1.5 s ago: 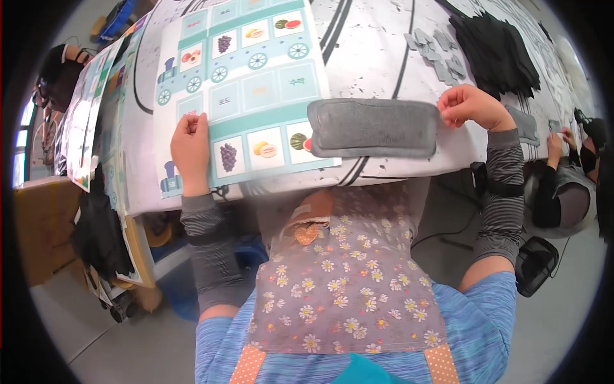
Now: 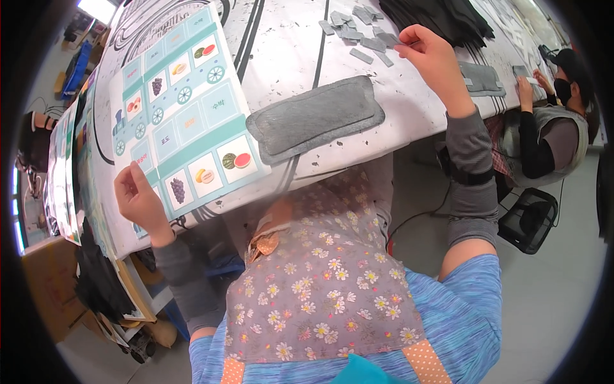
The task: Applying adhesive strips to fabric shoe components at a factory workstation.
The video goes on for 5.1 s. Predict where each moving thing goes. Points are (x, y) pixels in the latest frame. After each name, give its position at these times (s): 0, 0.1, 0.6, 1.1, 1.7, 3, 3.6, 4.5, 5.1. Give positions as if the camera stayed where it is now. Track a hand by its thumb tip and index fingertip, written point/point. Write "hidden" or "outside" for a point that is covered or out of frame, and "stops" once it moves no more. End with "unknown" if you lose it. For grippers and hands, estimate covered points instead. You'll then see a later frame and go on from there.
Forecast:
small gray adhesive strip: (389, 40) (372, 62) (358, 174) (369, 97) (367, 103) (357, 105) stops
small gray adhesive strip: hidden hidden hidden hidden hidden (277, 170) (266, 144) (267, 144) (271, 142)
left hand: (138, 166)/(138, 166) (182, 169)/(179, 164) (341, 189)/(351, 173) (366, 153)/(362, 145) (369, 138)/(361, 132) (275, 176)/(282, 199) (254, 179)/(254, 170) (259, 172)/(261, 162) (261, 169)/(262, 155)
right hand: (397, 50)/(400, 42) (388, 75)/(387, 66) (378, 167)/(372, 160) (382, 92)/(390, 85) (376, 99)/(385, 91) (302, 184)/(289, 175) (289, 154)/(276, 144) (287, 149)/(277, 141) (293, 150)/(282, 141)

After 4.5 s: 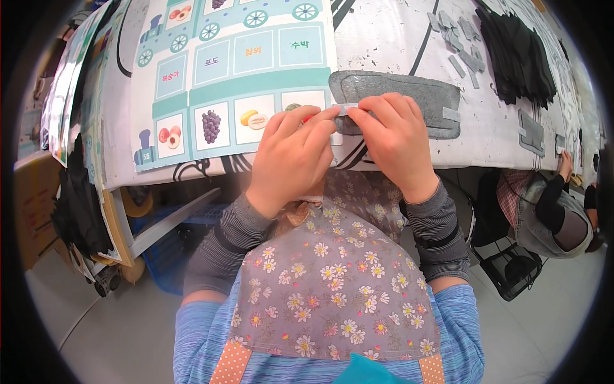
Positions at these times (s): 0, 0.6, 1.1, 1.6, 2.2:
left hand: (323, 137)/(330, 127) (328, 135)/(336, 120) (346, 134)/(355, 112) (346, 143)/(352, 117) (317, 123)/(319, 108)
right hand: (365, 125)/(358, 112) (369, 128)/(361, 113) (440, 114)/(437, 102) (456, 116)/(458, 118) (456, 117)/(456, 120)

